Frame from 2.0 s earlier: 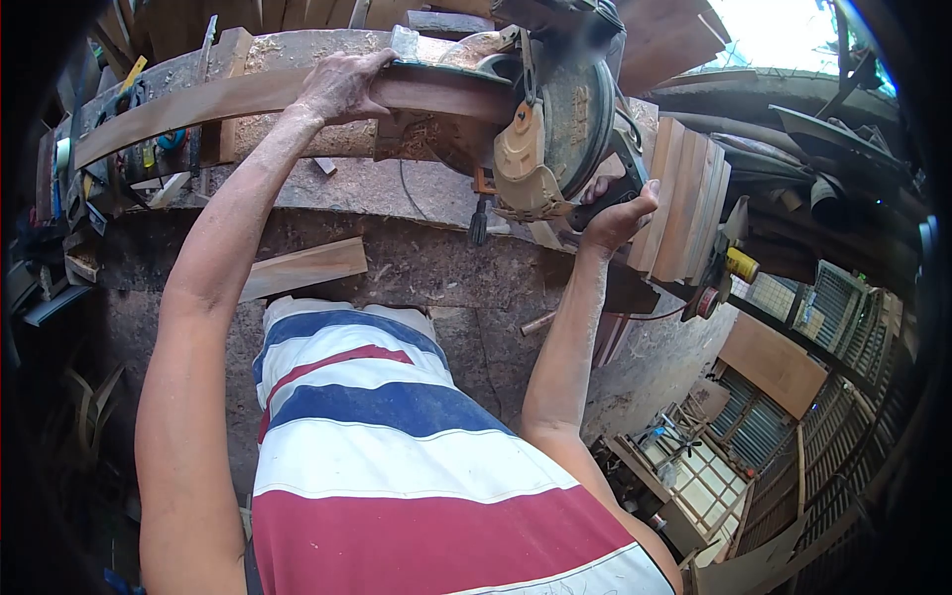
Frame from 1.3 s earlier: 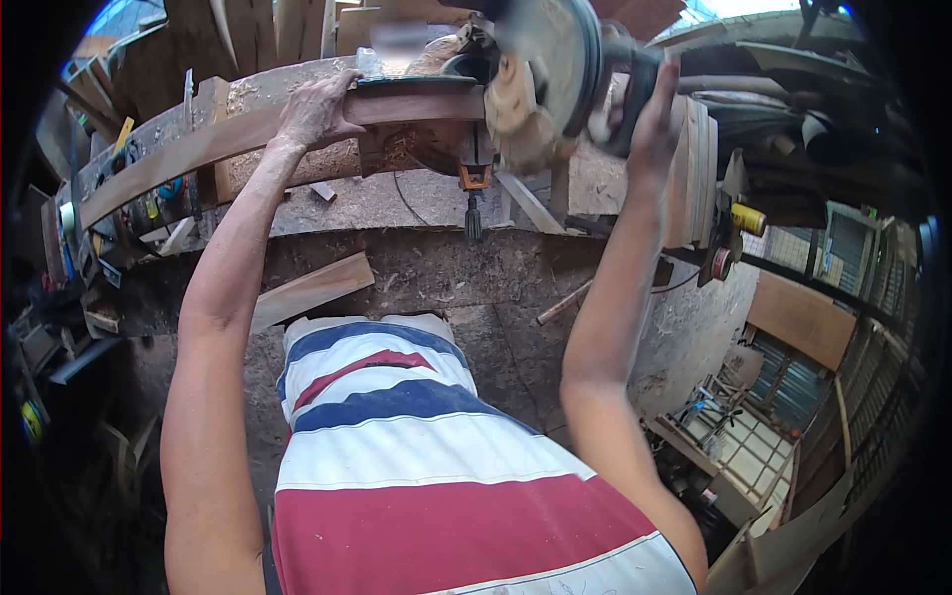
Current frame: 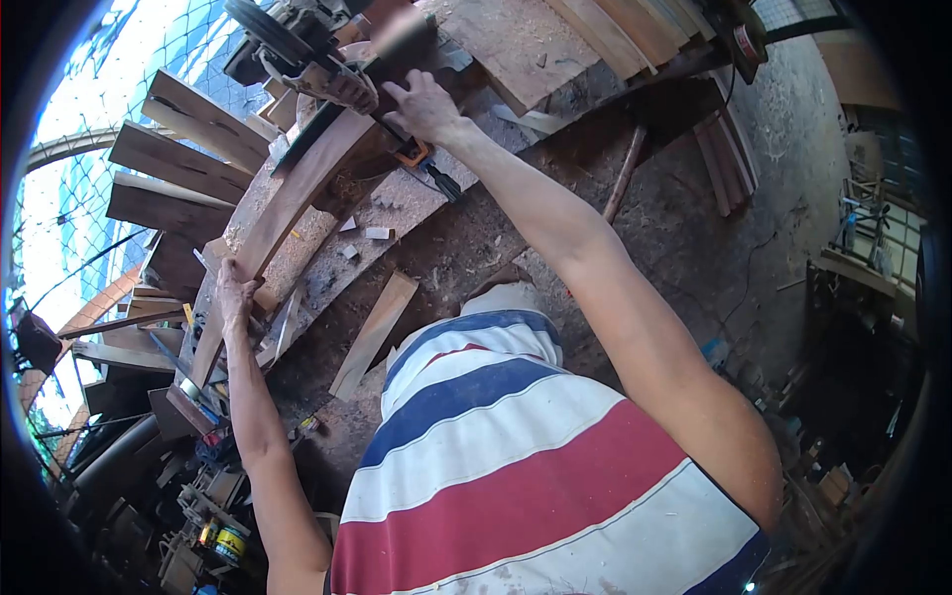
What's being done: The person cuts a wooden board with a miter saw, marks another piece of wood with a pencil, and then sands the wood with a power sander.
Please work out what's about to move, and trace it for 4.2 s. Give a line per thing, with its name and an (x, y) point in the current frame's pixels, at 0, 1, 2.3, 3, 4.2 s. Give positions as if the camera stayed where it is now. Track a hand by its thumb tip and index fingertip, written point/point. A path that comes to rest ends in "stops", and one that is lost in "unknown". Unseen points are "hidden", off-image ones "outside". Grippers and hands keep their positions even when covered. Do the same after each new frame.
long reddish wooden board: (283, 208) (264, 272) (234, 321) (303, 362) (372, 348)
short pale wooden board: (373, 333) (373, 333) (273, 248) (363, 308) (430, 295)
yellow pencil: (296, 234) (296, 234) (423, 252) (506, 237) (495, 262)
left hand: (258, 280)/(235, 262) (264, 290)/(236, 277) (259, 296)/(237, 272) (349, 331)/(338, 312) (422, 321)/(405, 291)
right hand: (391, 117)/(395, 92) (291, 260)/(293, 252) (398, 255)/(410, 247) (465, 241)/(488, 212) (468, 271)/(485, 246)

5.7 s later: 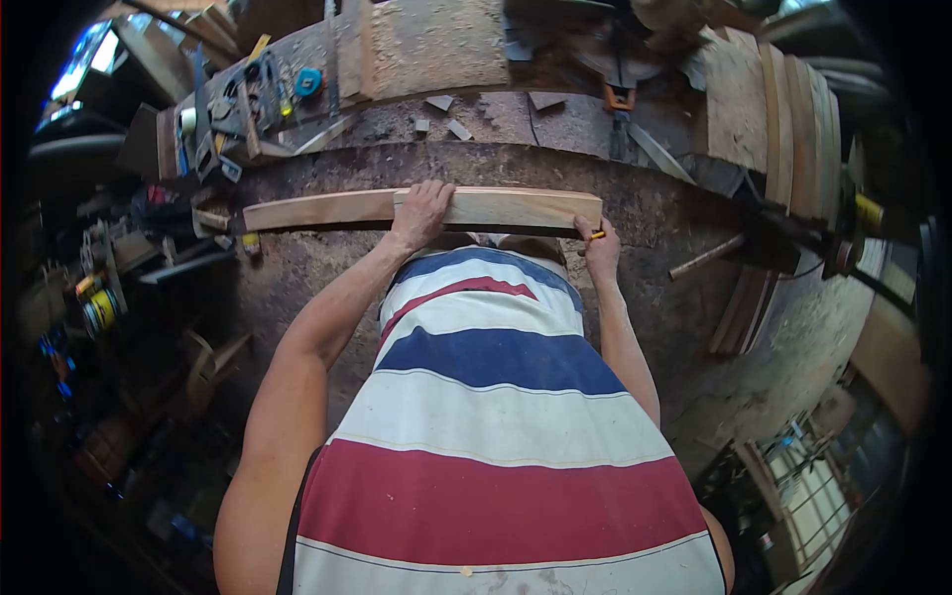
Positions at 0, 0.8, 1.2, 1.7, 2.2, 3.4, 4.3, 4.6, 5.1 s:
long reddish wooden board: (399, 211) (408, 212) (406, 211) (382, 206) (366, 205) (386, 205) (419, 201) (402, 201) (410, 208)
short pale wooden board: (501, 208) (509, 209) (516, 208) (487, 208) (490, 215) (490, 207) (400, 53) (406, 51) (408, 46)
yellow pencil: (597, 235) (596, 233) (587, 236) (524, 157) hidden (465, 53) (468, 62) stops
left hand: (439, 220)/(452, 189) (436, 207)/(450, 187) (438, 216)/(450, 189) (444, 204)/(445, 194) (447, 203)/(447, 183) (447, 202)/(453, 177) (417, 101)/(380, 106) (398, 117)/(365, 105) (342, 223)/(343, 193)
right hand: (577, 217)/(587, 215) (578, 217)/(588, 213) (581, 223)/(598, 213) (496, 161)/(500, 166) (376, 209)/(385, 204) (452, 58)/(474, 64) (601, 220)/(614, 191) (571, 222)/(574, 182) (584, 226)/(583, 192)

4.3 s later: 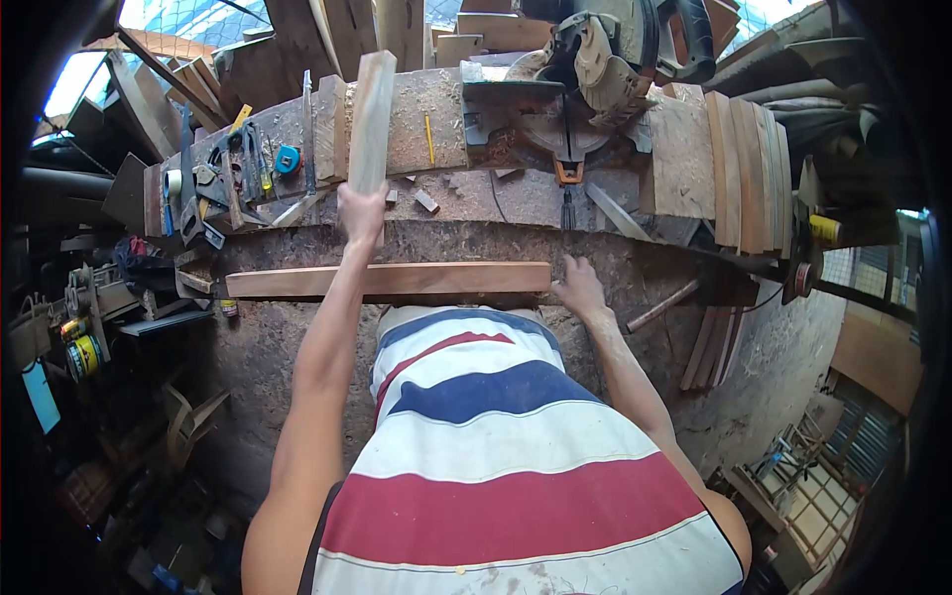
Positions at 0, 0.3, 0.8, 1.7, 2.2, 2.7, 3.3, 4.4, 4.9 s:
long reddish wooden board: (390, 278) (374, 278) (382, 283) (541, 115) (561, 109) (533, 110) (521, 107) (428, 98) (426, 98)
miter saw head: (617, 52) (617, 52) (617, 52) (617, 52) (617, 52) (610, 30) (600, 37) (606, 74) (604, 78)
left hand: (386, 185)/(352, 188) (369, 199)/(340, 186) (320, 296)/(320, 268) (449, 133)/(427, 99) (487, 122)/(475, 73) (483, 123)/(464, 80) (476, 123)/(462, 91) (465, 124)/(456, 93) (466, 125)/(461, 87)
right hand: (557, 287)/(568, 258) (530, 290)/(530, 253) (541, 294)/(538, 263) (674, 151)/(689, 122) (696, 120)/(713, 111) outside (653, 1)/outside (693, 60)/(679, 72) (687, 72)/(681, 79)

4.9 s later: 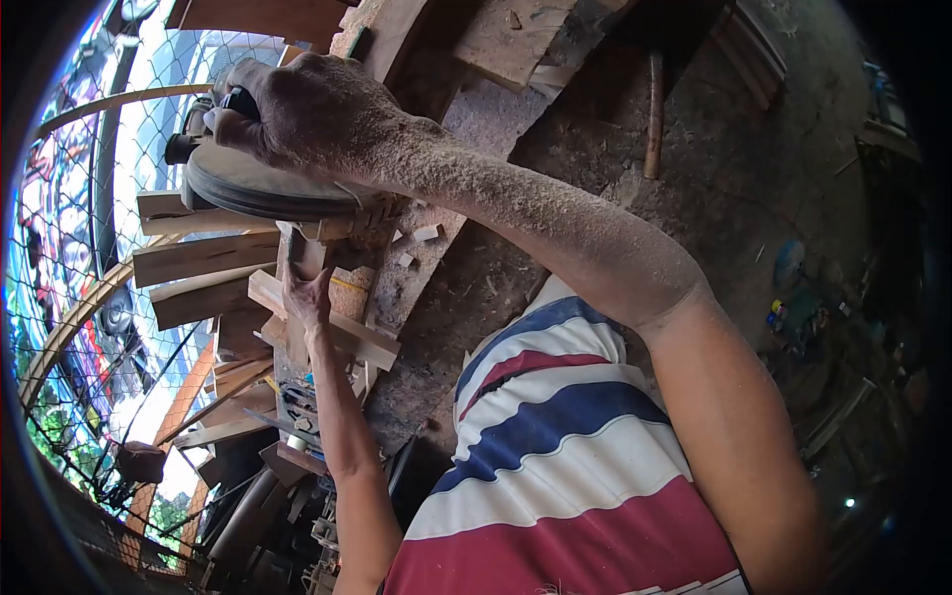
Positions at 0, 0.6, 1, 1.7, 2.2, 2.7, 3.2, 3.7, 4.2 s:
long reddish wooden board: (306, 250) (308, 249) (308, 247) (312, 245) (310, 248) (310, 248) (311, 249) (317, 226) (323, 193)
miter saw head: (271, 181) (269, 180) (272, 177) (274, 174) (278, 177) (282, 177) (284, 177) (299, 168) (306, 143)
left hand: (330, 263)/(293, 251) (329, 264)/(296, 256) (327, 255)/(278, 244) (341, 217)/(293, 207) (337, 216)/(287, 206) (337, 219)/(286, 209) (338, 216)/(286, 207) (334, 216)/(292, 210) (341, 221)/(295, 215)
right hand: (218, 135)/(254, 96) (208, 133)/(254, 98) (210, 131)/(264, 93) (186, 110)/(238, 110) (214, 116)/(263, 109) (207, 113)/(275, 124) (221, 116)/(274, 113) (233, 106)/(261, 102) (246, 91)/(276, 104)

